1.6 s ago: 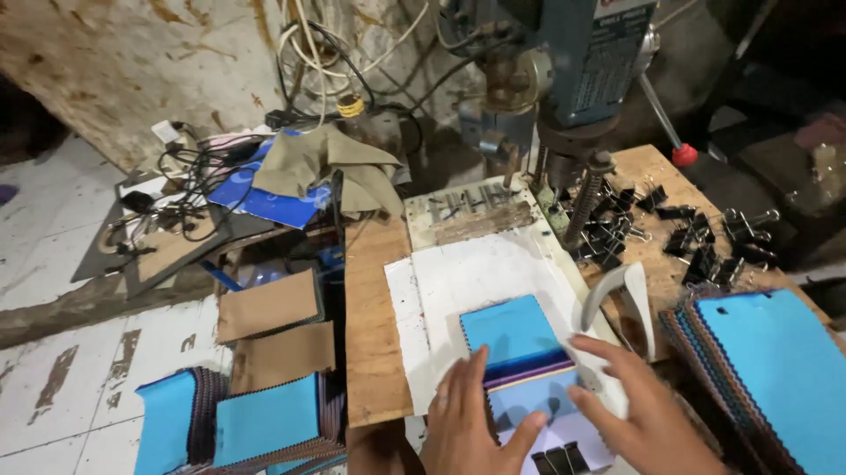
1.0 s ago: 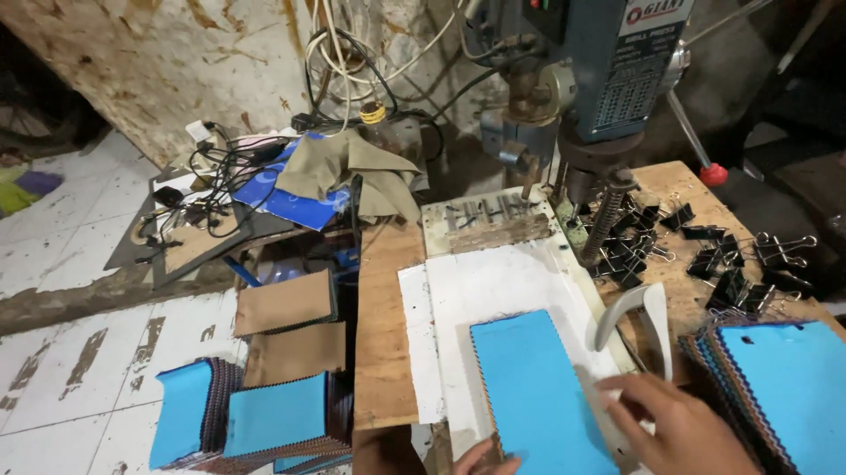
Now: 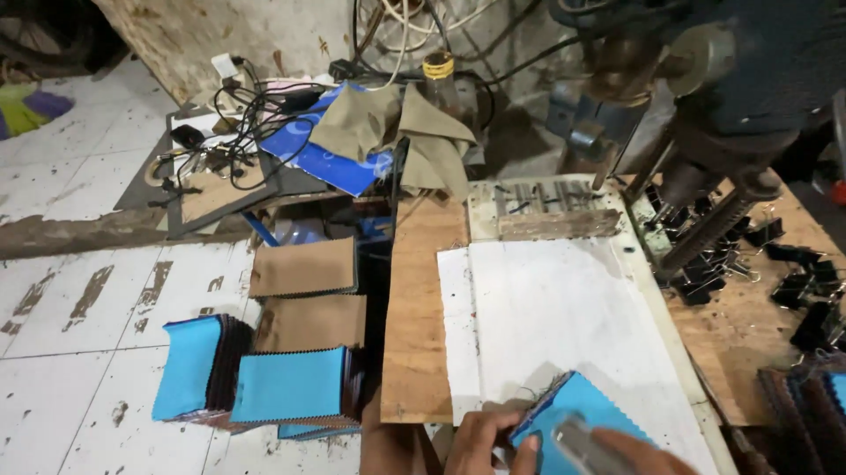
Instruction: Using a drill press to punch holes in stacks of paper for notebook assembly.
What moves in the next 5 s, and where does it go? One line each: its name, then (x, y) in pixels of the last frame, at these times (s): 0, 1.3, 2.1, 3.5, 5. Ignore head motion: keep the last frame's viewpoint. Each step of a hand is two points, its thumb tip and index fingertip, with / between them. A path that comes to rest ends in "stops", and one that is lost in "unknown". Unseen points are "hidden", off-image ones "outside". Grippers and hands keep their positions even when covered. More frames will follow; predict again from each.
blue-topped swatch stack with binder clip: (582, 416) outside outside (578, 409) (606, 434)
grey and white plier stapler: (588, 449) hidden hidden (565, 450) (551, 458)
left hand: (532, 428)/(524, 416) (521, 434)/(522, 425) (523, 432)/(521, 425) (523, 427)/(517, 434) (515, 416)/(511, 432)
right hand: (597, 464)/(602, 409) (560, 443)/(577, 451) (561, 442)/(573, 444) (573, 461)/(556, 434) (559, 473)/(545, 425)

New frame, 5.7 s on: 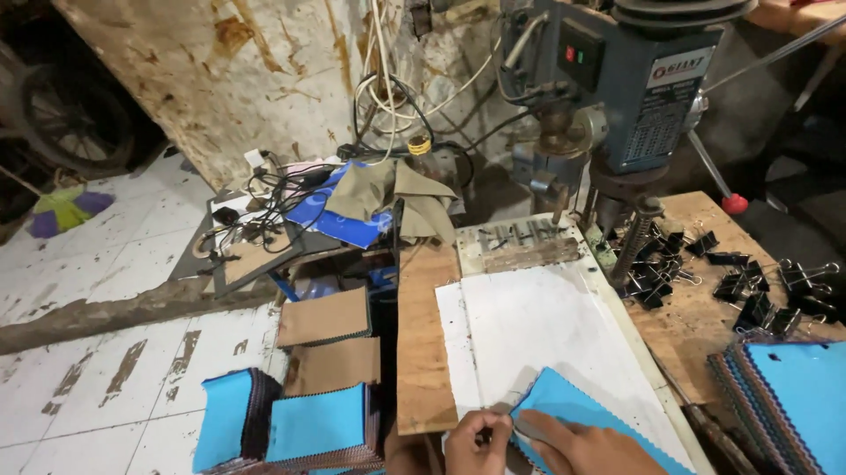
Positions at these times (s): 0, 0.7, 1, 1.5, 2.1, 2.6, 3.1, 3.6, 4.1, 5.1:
blue-topped swatch stack with binder clip: (582, 413) (594, 425) (601, 425) (601, 422) (605, 421) (595, 442) (556, 395) (585, 433) (574, 424) (567, 390)
grey and white plier stapler: (533, 430) (537, 425) (543, 426) (549, 430) (553, 423) (632, 350) (690, 357) (690, 357) (690, 357) (673, 323)
left hand: (505, 412)/(507, 428) (500, 413)/(502, 423) (501, 412)/(507, 403) (505, 419)/(508, 413) (506, 419)/(511, 406) (507, 420)/(518, 400) (515, 418)/(516, 413) (520, 421)/(514, 411) unknown
right hand: (535, 444)/(516, 407) (542, 451)/(526, 401) (542, 444)/(528, 399) (545, 443)/(529, 400) (552, 438)/(533, 396) (622, 356)/(629, 346) (523, 413)/(544, 419) (592, 372)/(612, 382) (642, 448)/(640, 445) (683, 298)/(679, 293)

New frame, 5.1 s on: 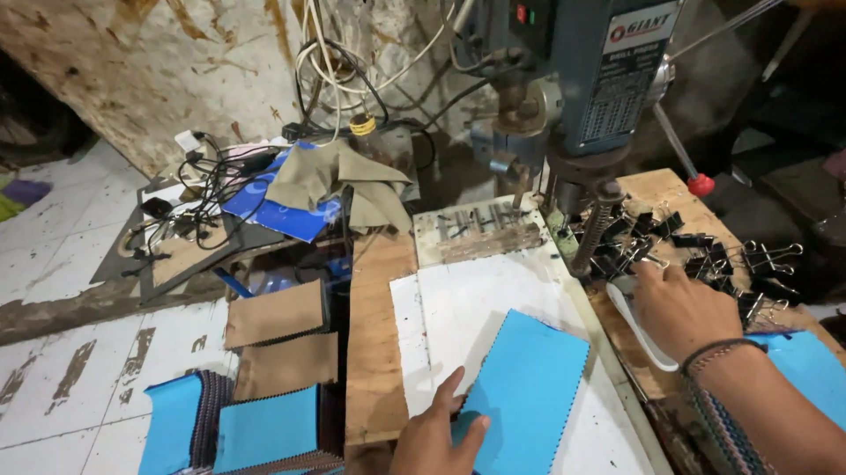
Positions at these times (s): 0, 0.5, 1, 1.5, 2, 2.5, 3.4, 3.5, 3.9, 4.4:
left hand: (486, 412)/(458, 365) (485, 431)/(461, 384) unknown
right hand: (648, 290)/(644, 283) (600, 413)/(583, 362) (594, 399)/(565, 361) (615, 435)/(596, 391) (540, 462)/(524, 431) (539, 455)/(524, 423) outside/(515, 445) outside/(513, 445) (528, 467)/(517, 443) outside/(519, 457)

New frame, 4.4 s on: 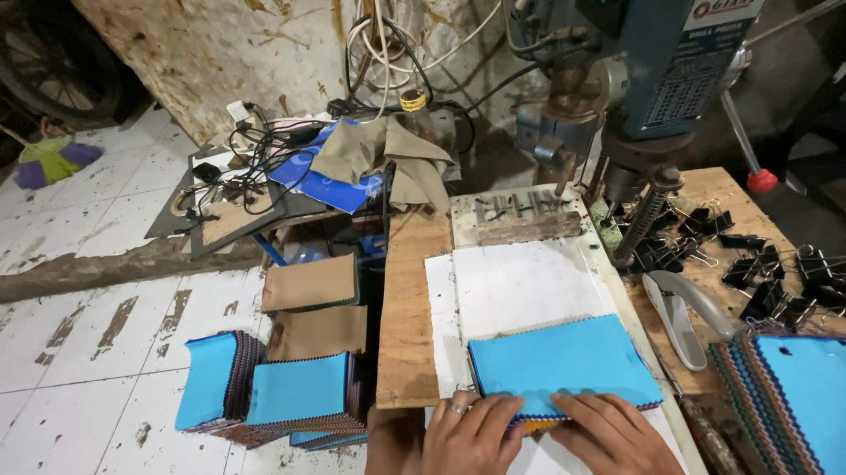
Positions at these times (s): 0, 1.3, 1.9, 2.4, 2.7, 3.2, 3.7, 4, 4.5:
blue-topped swatch stack with binder clip: (562, 368) (564, 370) (564, 374) (558, 376) (560, 377) (560, 380) (559, 378) (552, 312) (550, 266)
left hand: (522, 415)/(520, 398) (502, 439)/(503, 411) (502, 442)/(500, 424) (501, 448)/(503, 423) (505, 444)/(501, 415) (503, 448)/(498, 417) (499, 437)/(490, 405) (499, 365)/(491, 333) (504, 304)/(497, 277)
right hand: (549, 467)/(545, 427) (547, 447)/(535, 423) (587, 436)/(571, 400) (613, 423)/(604, 383) (643, 376)/(647, 373) (636, 369)/(653, 367) (635, 428)/(632, 384) (621, 352)/(617, 320) (619, 298)/(615, 271)

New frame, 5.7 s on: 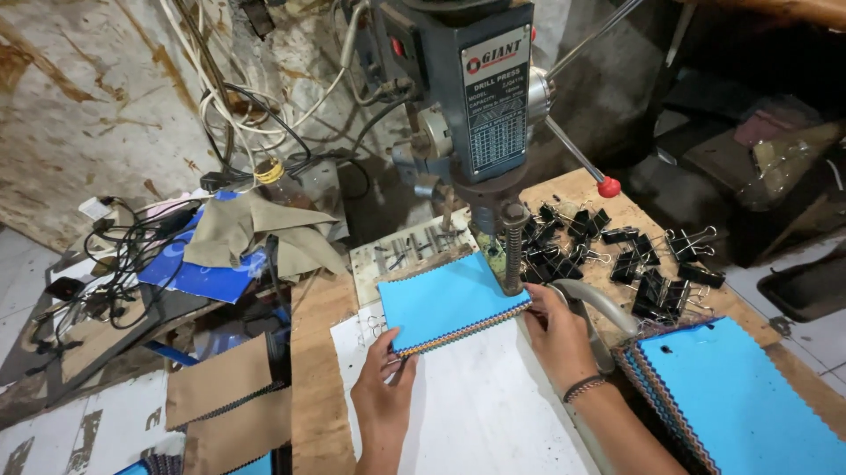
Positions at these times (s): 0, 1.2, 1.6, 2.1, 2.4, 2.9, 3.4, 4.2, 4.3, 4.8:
drill press feed handle with red knobs: (564, 139) (564, 139) (564, 139) (564, 139) (564, 139) (564, 139) (564, 139) (574, 120) (572, 122) (599, 129)
left hand: (413, 358)/(397, 331) (412, 357)/(398, 329) (413, 357)/(399, 329) (415, 358)/(400, 328) (416, 359)/(400, 327) (415, 358)/(399, 327) (424, 359)/(397, 322) (514, 316)/(475, 266) stops
right hand: (524, 314)/(526, 283) (526, 318)/(526, 298) (528, 317)/(528, 298) (526, 318)/(527, 296) (528, 318)/(527, 295) (529, 316)/(532, 292) (530, 315)/(528, 295) outside outside/(697, 24) (625, 159)/(630, 184)

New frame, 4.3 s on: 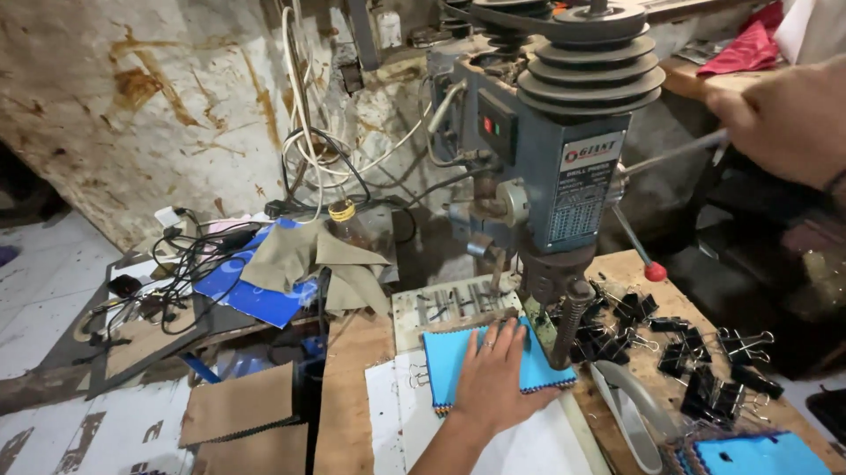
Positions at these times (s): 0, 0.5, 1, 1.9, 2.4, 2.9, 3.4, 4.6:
drill press feed handle with red knobs: (625, 207) (654, 218) (640, 218) (630, 218) stops
right hand: (711, 99)/(760, 142) (683, 251)/(686, 275) (644, 272)/(654, 228) (623, 263)/(636, 235) (617, 261)/(635, 239) (612, 257)/(630, 242) (612, 255)/(627, 240) (608, 248)/(623, 241)

